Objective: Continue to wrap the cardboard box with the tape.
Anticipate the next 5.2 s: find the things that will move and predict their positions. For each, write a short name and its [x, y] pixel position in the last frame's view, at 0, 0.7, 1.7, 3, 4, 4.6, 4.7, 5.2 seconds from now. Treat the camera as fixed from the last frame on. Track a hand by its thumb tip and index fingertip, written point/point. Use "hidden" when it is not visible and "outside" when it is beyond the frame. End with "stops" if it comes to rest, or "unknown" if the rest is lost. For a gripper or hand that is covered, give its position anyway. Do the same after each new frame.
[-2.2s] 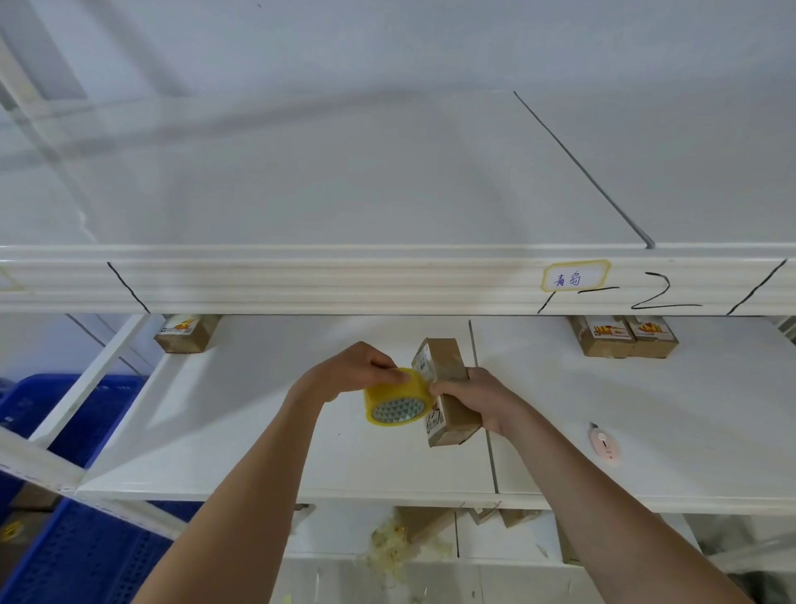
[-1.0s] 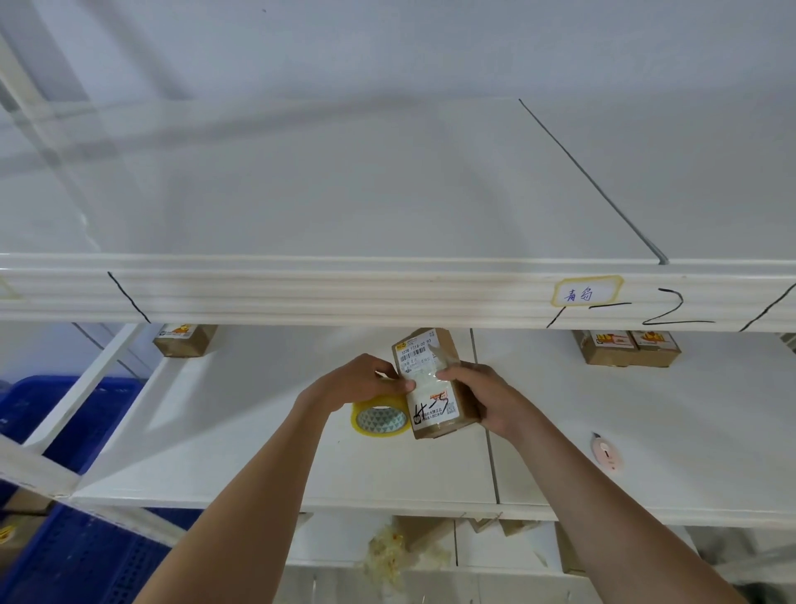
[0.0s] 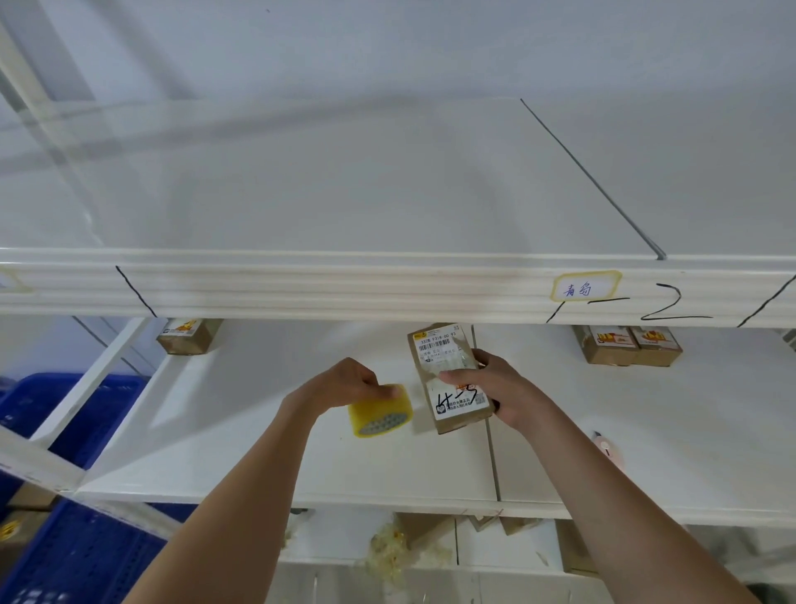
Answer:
small cardboard box with handwritten label: [450, 377] [439, 382] [445, 388] [441, 381] [454, 385] [454, 387] [455, 391] [468, 421]
yellow packing tape roll: [381, 411] [391, 417] [393, 409] [384, 410] [397, 407] [386, 418] [387, 418] [393, 430]
left hand: [398, 389]/[375, 402] [410, 393]/[412, 390] [405, 390]/[377, 399] [415, 380]/[389, 386] [410, 388]/[391, 396] [407, 397]/[383, 407] [410, 399]/[383, 406] [427, 420]/[396, 415]
right hand: [438, 384]/[445, 358] [457, 346]/[432, 365] [432, 386]/[441, 379] [441, 363]/[426, 367] [441, 388]/[449, 381] [451, 387]/[448, 380] [452, 390]/[447, 384] [462, 409]/[465, 413]

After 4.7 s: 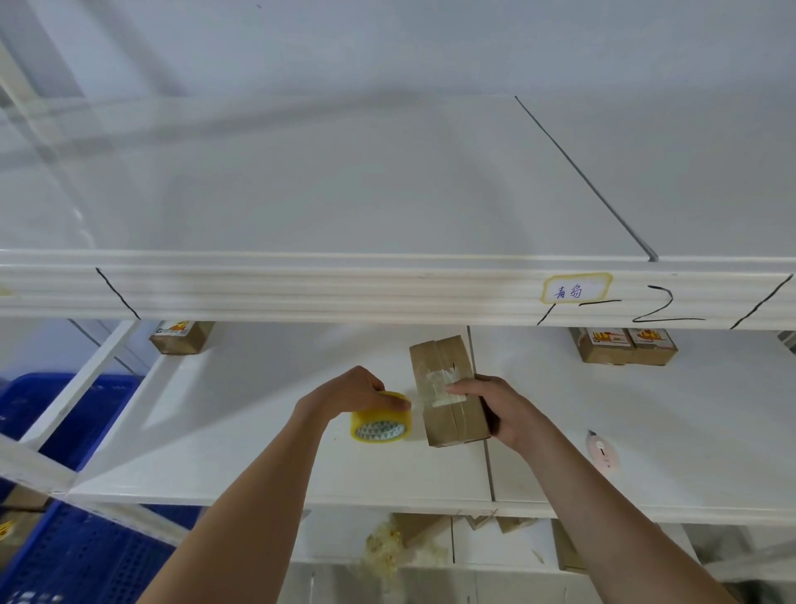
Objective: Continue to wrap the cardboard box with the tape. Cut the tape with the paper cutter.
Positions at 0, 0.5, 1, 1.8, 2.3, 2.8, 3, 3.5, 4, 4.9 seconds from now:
small cardboard box with handwritten label: [449, 391] [463, 420] [464, 427] stops
yellow packing tape roll: [381, 418] [387, 430] [392, 430] [392, 431] [387, 426] [395, 426] [394, 429] [388, 427] stops
small pink paper cutter: [602, 451] [602, 451] [602, 451] [588, 426] [581, 412] [464, 378] [443, 396] [442, 408] [435, 410] [434, 411]
left hand: [404, 399]/[377, 406] [422, 420]/[390, 415] [422, 414]/[397, 412] [425, 410]/[398, 414] [405, 383]/[389, 410] [413, 404]/[397, 414] [408, 405]/[409, 413] [405, 403]/[403, 406] [400, 402]/[403, 404] [397, 400]/[404, 404]
right hand: [446, 390]/[441, 384] [456, 409]/[459, 413] [463, 415]/[478, 425] [585, 457]/[608, 447] [573, 428]/[586, 422] [457, 380]/[461, 368] [439, 391]/[439, 389] [436, 404]/[434, 403] stops

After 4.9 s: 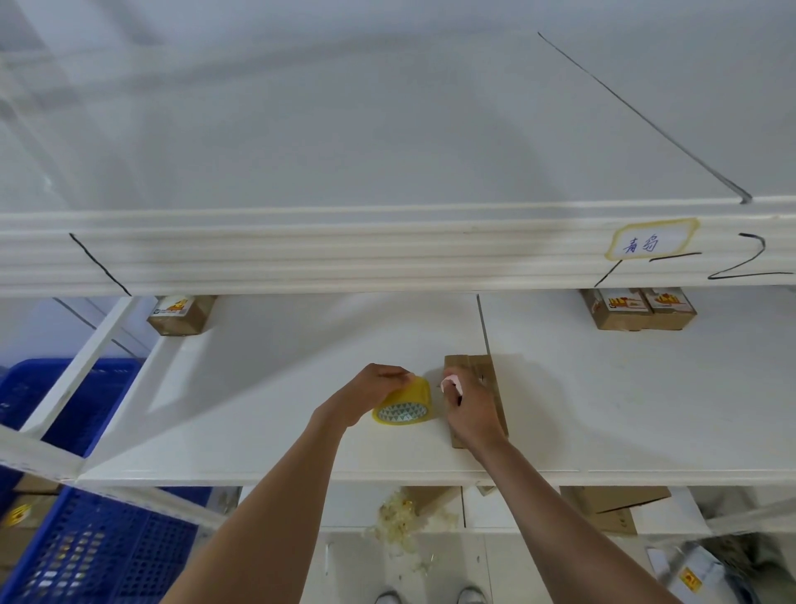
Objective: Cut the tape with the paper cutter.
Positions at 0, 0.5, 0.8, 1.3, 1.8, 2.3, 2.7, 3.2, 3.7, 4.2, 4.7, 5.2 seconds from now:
small pink paper cutter: [451, 385] [448, 387] [446, 389] [456, 382] [515, 367] [534, 391] [529, 398] stops
left hand: [410, 375]/[417, 379] [411, 375]/[417, 378] [411, 374]/[417, 377] [413, 374]/[418, 378] [413, 374]/[419, 378] [413, 376]/[419, 378] [412, 376]/[421, 380] [413, 378]/[419, 381] [428, 374]/[424, 387] [435, 384]/[427, 387] [434, 386]/[434, 385] [425, 380]/[426, 383]
right hand: [447, 383]/[443, 378] [450, 384]/[440, 387] [449, 385]/[441, 388] [462, 375]/[449, 374] [514, 364]/[506, 359] [532, 390]/[530, 402] [455, 368]/[443, 359] [438, 389]/[443, 374] [441, 385]/[440, 377] [444, 382]/[440, 383] [456, 387]/[441, 386] [459, 386]/[445, 384]

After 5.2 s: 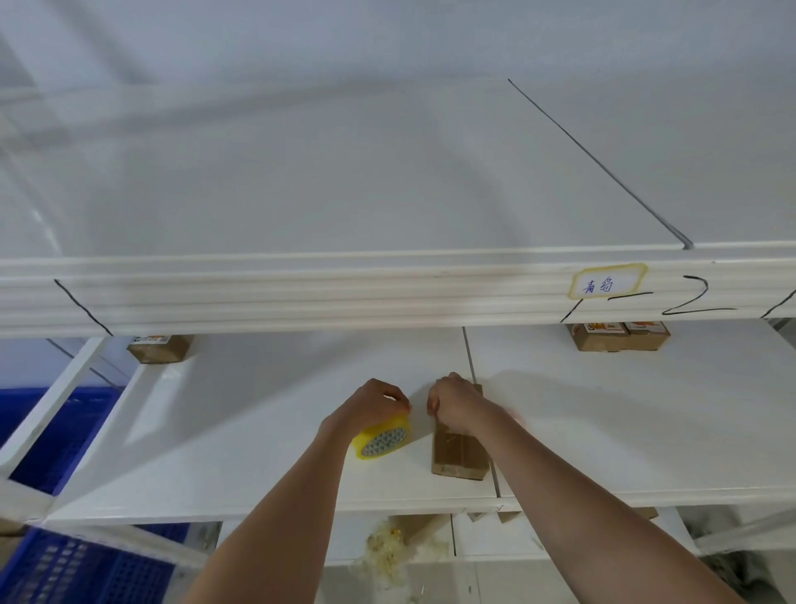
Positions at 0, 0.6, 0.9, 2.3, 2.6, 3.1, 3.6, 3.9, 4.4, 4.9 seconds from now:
yellow packing tape roll: [382, 436] [363, 441] [347, 450] [345, 515] [316, 520] [269, 533] [242, 548] [233, 570] [244, 579] [245, 576]
left hand: [410, 405]/[412, 408] [371, 400]/[377, 405] [355, 407]/[360, 412] [352, 486]/[358, 459] [325, 492]/[333, 468] [285, 494]/[293, 482] [255, 529]/[266, 500] [255, 534]/[259, 521] [263, 524]/[257, 531] [264, 523]/[255, 536]
right hand: [445, 410]/[431, 408] [409, 393]/[408, 383] [363, 413]/[365, 415] [376, 470]/[368, 466] [346, 469]/[348, 458] [294, 471]/[296, 479] [265, 490]/[276, 467] [263, 494]/[255, 496] [267, 490]/[262, 491] [285, 483]/[274, 485]

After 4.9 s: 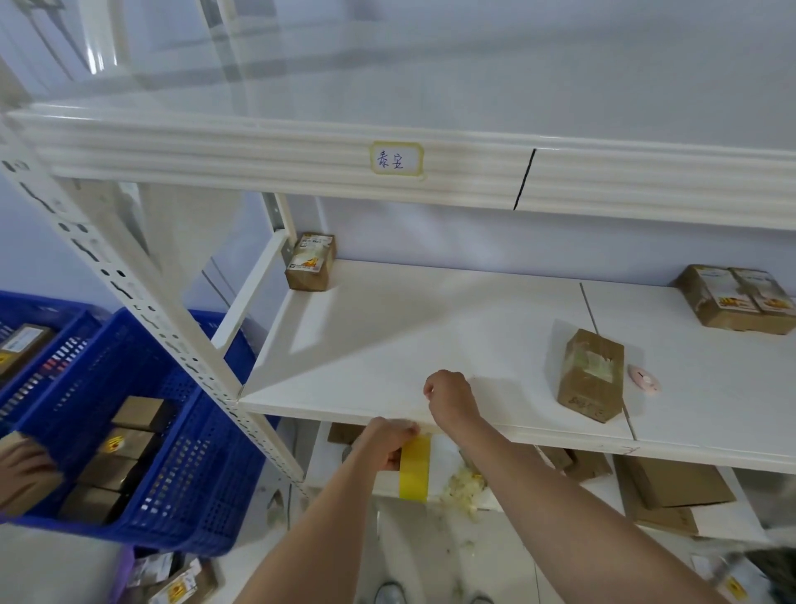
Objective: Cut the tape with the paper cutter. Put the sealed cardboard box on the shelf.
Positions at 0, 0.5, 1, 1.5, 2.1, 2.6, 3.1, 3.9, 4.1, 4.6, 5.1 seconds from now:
yellow packing tape roll: [414, 468] [416, 485] [413, 477] [417, 468] [413, 457] stops
left hand: [422, 431]/[409, 442] [420, 450]/[415, 455] [415, 443]/[412, 440] [421, 439]/[411, 434] [423, 424]/[399, 430] [423, 424]/[400, 429] [405, 417]/[396, 441] [540, 368]/[545, 370] [557, 361]/[553, 356] [580, 363]/[574, 366] [577, 371]/[570, 375]
right hand: [441, 400]/[428, 401] [435, 428]/[438, 434] [428, 442]/[426, 440] [432, 420]/[425, 419] [432, 403]/[421, 405] [435, 395]/[428, 387] [429, 402]/[436, 393] [596, 372]/[634, 363] [606, 369]/[634, 358] [608, 377]/[610, 377] [599, 377]/[611, 368]

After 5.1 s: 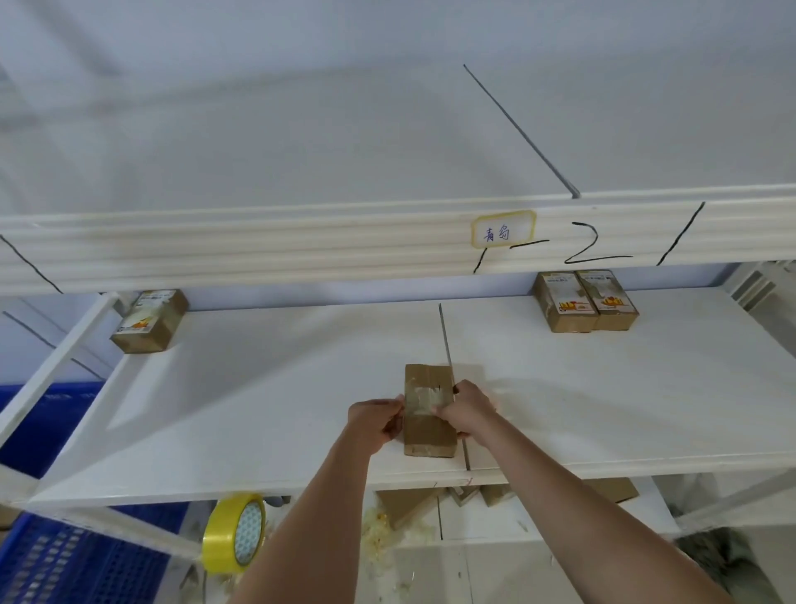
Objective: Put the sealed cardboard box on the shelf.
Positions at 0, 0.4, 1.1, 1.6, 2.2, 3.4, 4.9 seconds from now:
small cardboard box with handwritten label: [429, 410] [429, 410] [428, 411] [427, 410] [422, 386] [406, 369] [336, 383]
left hand: [409, 404]/[404, 409] [402, 398]/[401, 409] [387, 414]/[404, 417] [397, 404]/[406, 416] [405, 373]/[401, 384] [406, 366]/[400, 366] [317, 362]/[333, 381]
right hand: [431, 408]/[450, 394] [430, 405]/[453, 387] [433, 410]/[449, 395] [437, 408]/[447, 395] [420, 392]/[432, 385] [425, 352]/[432, 351] [344, 358]/[336, 387]

